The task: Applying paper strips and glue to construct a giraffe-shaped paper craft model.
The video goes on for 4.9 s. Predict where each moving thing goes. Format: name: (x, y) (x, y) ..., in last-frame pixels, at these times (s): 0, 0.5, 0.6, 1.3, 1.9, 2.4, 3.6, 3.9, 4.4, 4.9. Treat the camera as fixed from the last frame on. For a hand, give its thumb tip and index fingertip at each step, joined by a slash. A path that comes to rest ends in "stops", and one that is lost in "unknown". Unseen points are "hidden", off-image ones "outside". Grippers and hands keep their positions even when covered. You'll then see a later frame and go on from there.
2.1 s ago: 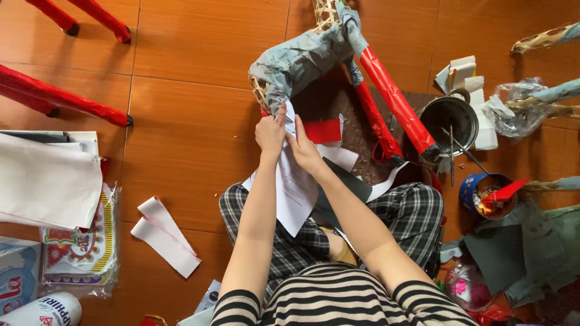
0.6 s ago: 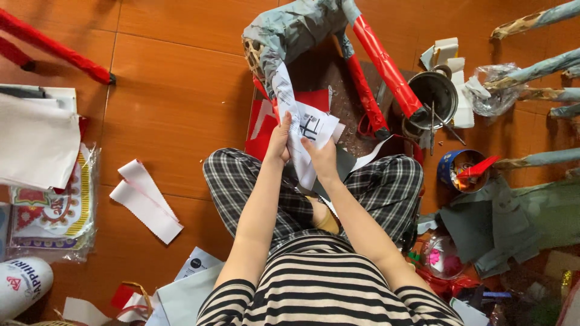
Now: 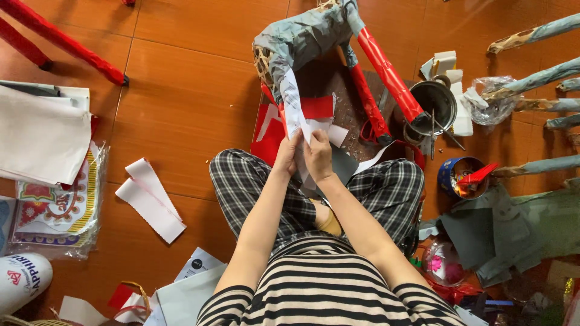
paper-covered bamboo giraffe model: (310, 38) (304, 40) (303, 42) (300, 49) (302, 46) (302, 52) (304, 51) (302, 54) (307, 68) (307, 68)
white printed paper sheet: (295, 116) (291, 111) (290, 111) (290, 116) (290, 111) (289, 114) (290, 110) (286, 105) (290, 105) (290, 112)
dark gray paper sheet: (341, 167) (341, 167) (341, 167) (341, 167) (341, 167) (341, 167) (341, 167) (341, 167) (341, 167) (320, 163)
left hand: (298, 128)/(305, 126) (294, 131)/(298, 123) (296, 132)/(297, 122) (296, 135)/(297, 130) (297, 135)/(296, 124) (294, 126)/(296, 126) (303, 133)/(300, 132) (305, 136)/(303, 134) (304, 132)/(303, 129) (304, 137)/(287, 124)
right hand: (305, 137)/(303, 131) (300, 151)/(295, 136) (298, 155)/(296, 139) (301, 155)/(294, 147) (301, 136)/(300, 132) (309, 152)/(310, 143) (306, 108)/(285, 114) (280, 134)/(299, 98) (286, 106)/(289, 97) (331, 165)/(342, 153)

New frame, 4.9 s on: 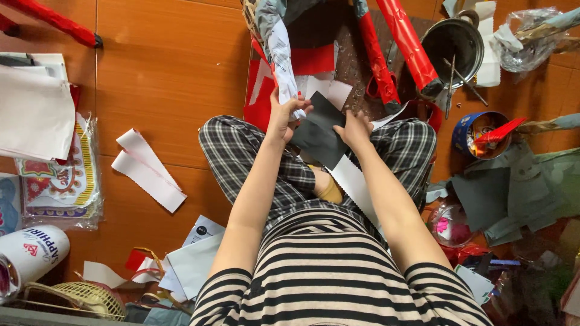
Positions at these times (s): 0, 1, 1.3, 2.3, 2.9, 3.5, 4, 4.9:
paper-covered bamboo giraffe model: (304, 11) (303, 27) stops
dark gray paper sheet: (321, 131) (319, 135) (317, 138) (346, 133) (346, 131) (310, 137) (333, 124) (307, 128)
left hand: (301, 103)/(282, 85) (294, 93)/(267, 82) (263, 116)/(271, 112) (324, 140)/(319, 131) (320, 140)/(324, 136) (292, 139)/(300, 135) (315, 146)/(314, 131) (280, 127)/(296, 126)
right hand: (335, 129)/(348, 114) (322, 127)/(328, 111) (332, 136)/(345, 114) (360, 140)/(357, 128) (361, 139)/(359, 129) (343, 128)/(355, 111) (314, 149)/(316, 145) (333, 119)/(332, 89)

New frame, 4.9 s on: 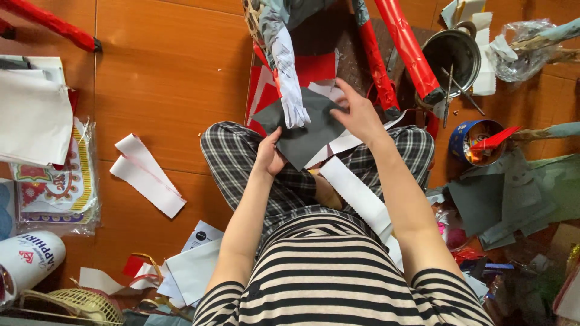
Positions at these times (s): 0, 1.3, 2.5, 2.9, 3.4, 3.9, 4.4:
paper-covered bamboo giraffe model: (301, 14) outside (300, 6) stops
white printed paper sheet: (289, 81) (285, 55) (287, 71) stops
dark gray paper sheet: (304, 129) (313, 94) (325, 118) (315, 117) (313, 118) (307, 125) (308, 123)
left hand: (278, 127)/(294, 125) (288, 86)/(288, 84) (310, 104)/(293, 86) (303, 105)/(291, 92) stops
right hand: (330, 118)/(330, 87) (299, 85)/(304, 84) (316, 125)/(320, 123) (308, 113)/(312, 114) (312, 127)/(314, 107) (306, 111)/(303, 104) (295, 100)/(299, 100)

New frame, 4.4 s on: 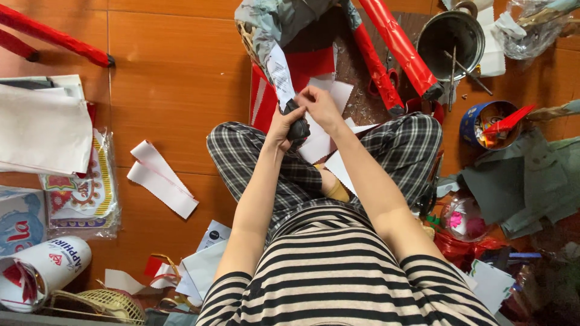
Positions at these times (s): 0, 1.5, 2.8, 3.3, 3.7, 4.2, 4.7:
paper-covered bamboo giraffe model: (295, 14) outside (268, 4) (266, 8) (266, 8) (266, 8) (269, 13)
white printed paper sheet: (281, 76) (274, 61) (268, 76) stops
dark gray paper sheet: (297, 125) (311, 109) (260, 134) (255, 141) (255, 141) (255, 141) (270, 135)
long red paper strip with white back: (364, 129) (456, 69) (372, 108) (307, 89) (310, 92) (313, 96) (314, 98)
left hand: (303, 109)/(293, 97) (289, 93)/(291, 89) (284, 94)/(286, 92) (238, 117)/(260, 118) (270, 117)/(274, 117) (276, 114)/(282, 117) (295, 120)/(281, 111)
right hand: (294, 104)/(298, 104) (476, 66)/(481, 50) (334, 106)/(320, 84) (287, 122)/(272, 103) (317, 119)/(314, 121) (309, 105)/(309, 99) (308, 109)/(314, 102)

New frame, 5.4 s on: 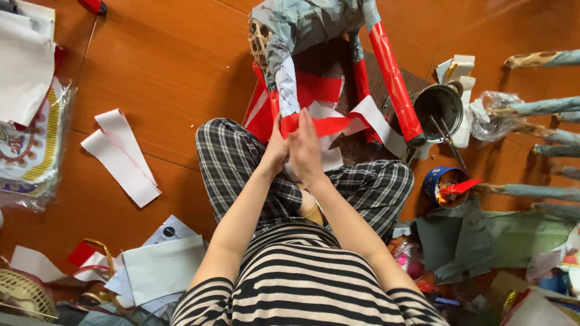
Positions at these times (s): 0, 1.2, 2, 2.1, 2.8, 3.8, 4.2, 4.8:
paper-covered bamboo giraffe model: (313, 27) (330, 28) (330, 28) (330, 28) (326, 37) (317, 27) (309, 31) (309, 29)
dark gray paper sheet: hidden hidden (307, 153) (307, 154) (308, 150) (292, 162) (286, 167) (288, 161)
long red paper strip with white back: (333, 125) (297, 44) (348, 106) (343, 109) (341, 122) (321, 88) (303, 93) (283, 112)
left hand: (300, 129)/(281, 111) (331, 90)/(330, 65) (308, 129)/(294, 114) (308, 130)/(294, 114) (313, 138)/(298, 112) (304, 111)/(288, 90) (300, 119)/(282, 102) (303, 124)/(267, 94)
right hand: (296, 133)/(302, 115) (285, 127)/(288, 120) (365, 116)/(364, 111) (380, 122)/(378, 116) (286, 105)/(283, 115) (316, 108)/(308, 108) (330, 101)/(326, 95) (284, 82)/(282, 104)

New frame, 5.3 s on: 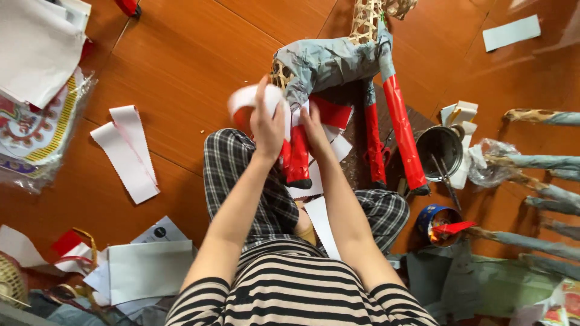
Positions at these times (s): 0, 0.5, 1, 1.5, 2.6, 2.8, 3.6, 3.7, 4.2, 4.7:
paper-covered bamboo giraffe model: (332, 63) (326, 61) (324, 56) (323, 57) (339, 67) (341, 65) (361, 36) (360, 20) outside outside
dark gray paper sheet: (300, 184) (299, 180) (298, 177) (300, 180) (295, 188) (295, 184) (331, 137) (330, 107) hidden hidden
long red paper strip with white back: (263, 107) (303, 108) (314, 115) (291, 129) (295, 128) (295, 124) (329, 89) (334, 56) (301, 72) (261, 84)
left hand: (281, 102)/(264, 77) (292, 118)/(275, 99) (309, 126)/(282, 112) (311, 146)/(274, 121) (295, 87)/(288, 61) (289, 86)/(291, 58) (295, 95)/(261, 71) (293, 111)/(298, 102) (243, 136)/(208, 92) (208, 143)/(178, 106)
right hand: (304, 109)/(292, 110) (320, 112)/(312, 114) (335, 117)/(332, 116) (278, 100)/(280, 96) (294, 145)/(289, 137) (295, 142)/(287, 137) (333, 106)/(321, 97) (337, 78)/(323, 75) (291, 146)/(300, 102) (258, 151)/(269, 111)

